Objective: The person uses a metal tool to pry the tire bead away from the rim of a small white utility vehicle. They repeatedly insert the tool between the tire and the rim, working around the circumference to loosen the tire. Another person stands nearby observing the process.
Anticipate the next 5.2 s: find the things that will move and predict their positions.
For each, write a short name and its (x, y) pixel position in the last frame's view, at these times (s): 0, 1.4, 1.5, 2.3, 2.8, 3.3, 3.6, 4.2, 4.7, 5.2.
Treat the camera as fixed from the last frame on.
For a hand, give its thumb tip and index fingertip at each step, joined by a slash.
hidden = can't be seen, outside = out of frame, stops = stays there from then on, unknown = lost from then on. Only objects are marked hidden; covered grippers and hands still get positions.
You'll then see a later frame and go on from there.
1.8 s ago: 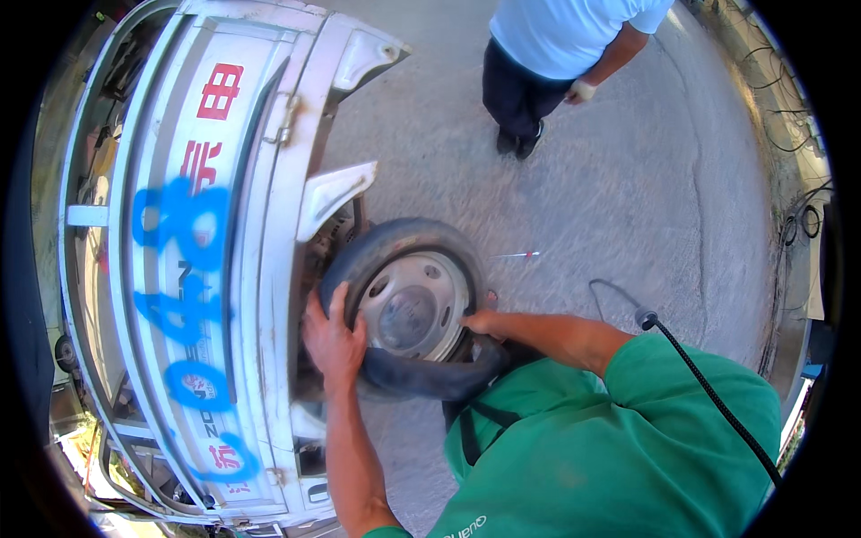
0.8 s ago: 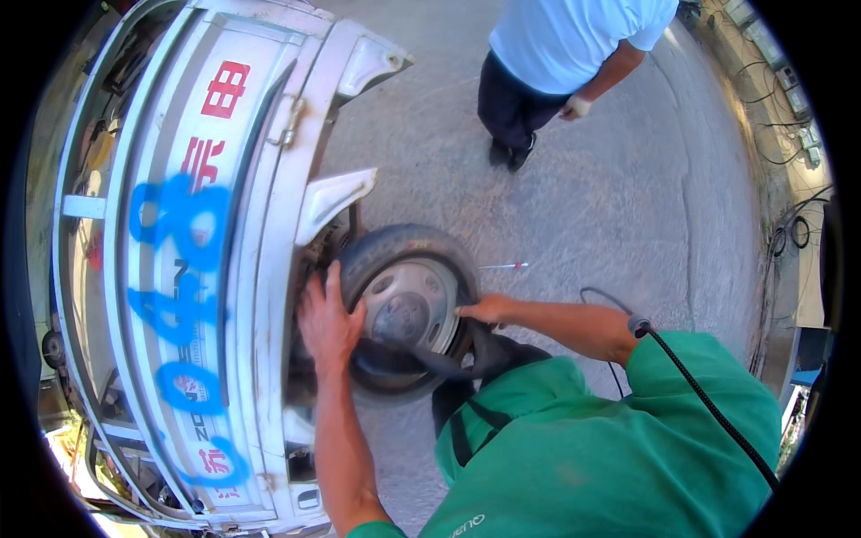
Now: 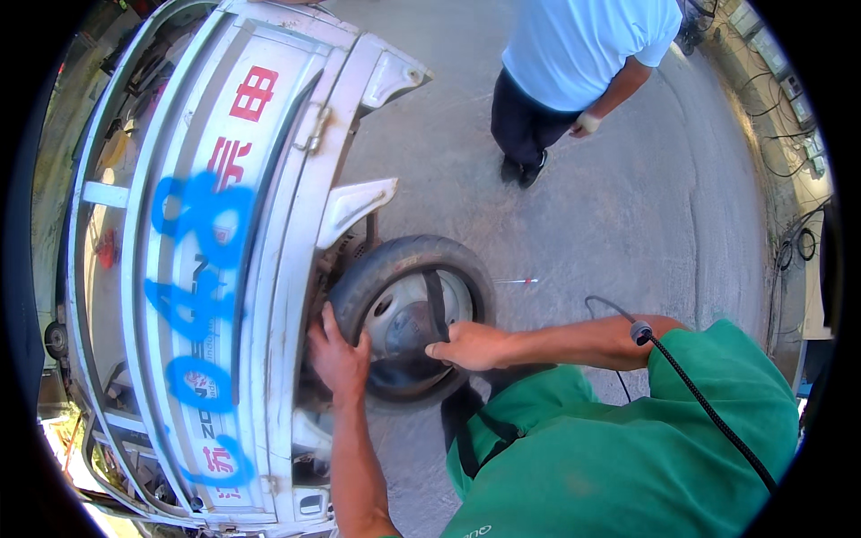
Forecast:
black rubber inner tube: (441, 336) (470, 352) (471, 352) (486, 332) (485, 327) (463, 323) (483, 323) (510, 290) (487, 306) (479, 315)
left hand: (362, 333)/(326, 304) (365, 360)/(326, 352) (366, 363)/(326, 357) (362, 345)/(329, 346) (355, 378)/(331, 380) (372, 380)/(333, 386) (391, 381)/(347, 390) (392, 384)/(352, 390) (381, 373)/(341, 379) (376, 377)/(340, 381)
right hand: (430, 351)/(454, 363) (441, 334)/(446, 327) (442, 334)/(446, 326) (439, 403)/(430, 392) (472, 403)/(463, 389) (409, 402)/(415, 394) (434, 402)/(436, 395) (552, 344)/(551, 339) (485, 355)/(466, 341) (469, 353)/(458, 343)

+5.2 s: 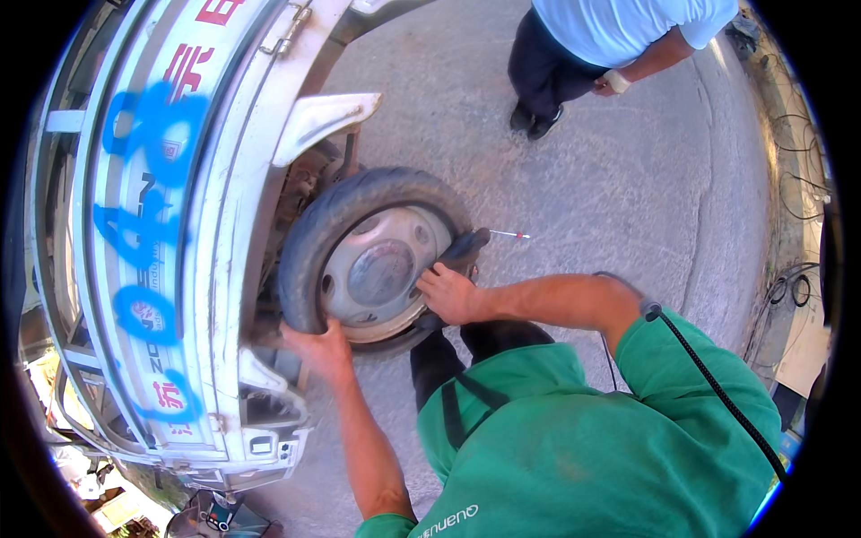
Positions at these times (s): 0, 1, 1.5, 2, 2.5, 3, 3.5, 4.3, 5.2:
black rubber inner tube: (455, 262) (451, 314) (445, 302) (450, 300) (444, 307) (491, 259) (493, 281) (446, 347) (438, 462)
left hand: (326, 317)/(285, 317) (333, 318)/(291, 321) (336, 319)/(297, 323) (337, 319)/(292, 323) (335, 323)/(291, 326) (341, 322)/(310, 331) (339, 328)/(301, 334) (439, 303)/(440, 285) (407, 473)/(391, 412)
right hand: (436, 304)/(426, 290) (484, 327)/(483, 309) (442, 330)/(451, 308) (431, 338)/(454, 317) (441, 328)/(450, 322) (521, 270)/(522, 262) (528, 300)/(529, 286) (466, 384)/(461, 372) (438, 457)/(423, 414)

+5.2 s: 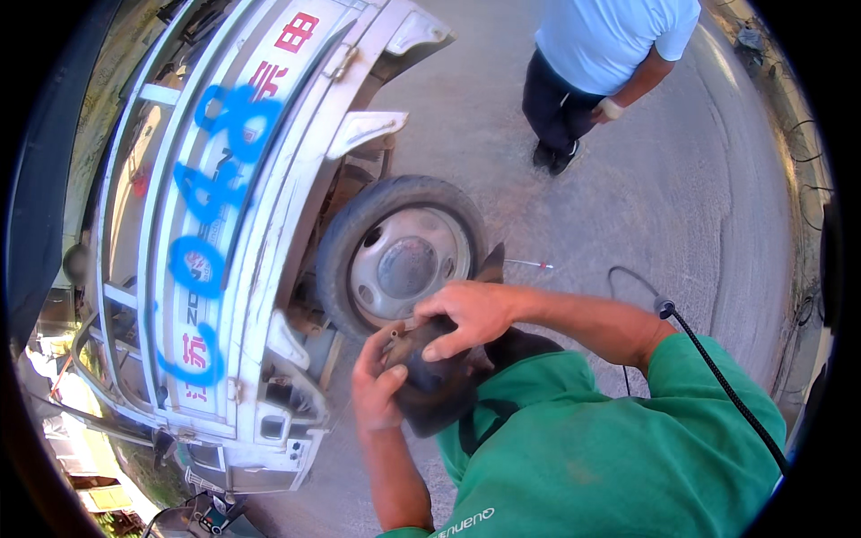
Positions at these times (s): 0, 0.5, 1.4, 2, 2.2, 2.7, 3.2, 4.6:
black rubber inner tube: (433, 374) (388, 467) (388, 457) (484, 466) (496, 478) (431, 427) (440, 392) (556, 328)
left hand: (401, 372)/(397, 323) (376, 467)/(360, 448) (360, 471)/(336, 462) (510, 517)/(451, 490) (532, 527)/(460, 488) (399, 428)/(357, 414) (380, 417)/(354, 411) (496, 399)/(472, 374)
right hand: (432, 356)/(425, 329) (386, 492)/(374, 472) (452, 468)/(457, 464) (516, 451)/(469, 407) (509, 469)/(461, 428) (488, 442)/(474, 412) (515, 402)/(499, 380) (619, 341)/(593, 287)

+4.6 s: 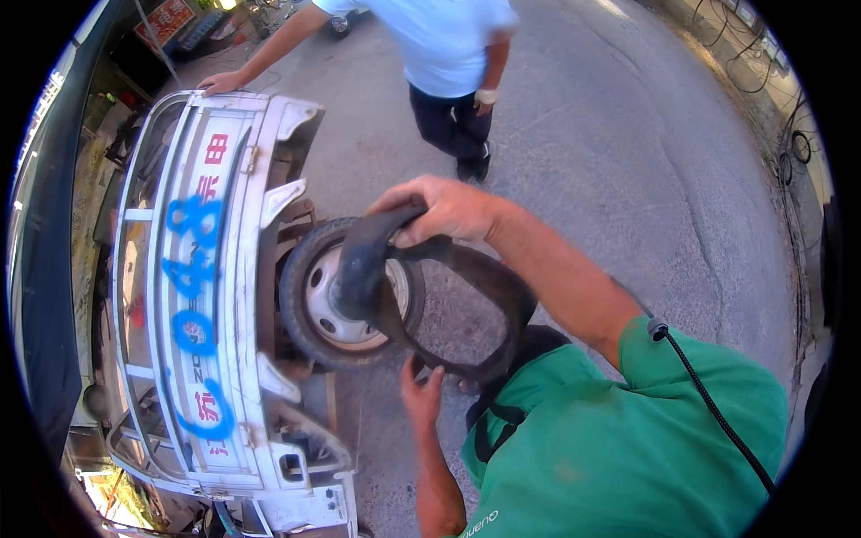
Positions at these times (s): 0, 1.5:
black rubber inner tube: (424, 276) (437, 75)
left hand: (440, 368)/(414, 355) (442, 322)/(444, 327)
right hand: (401, 243)/(368, 219) (450, 50)/(418, 68)

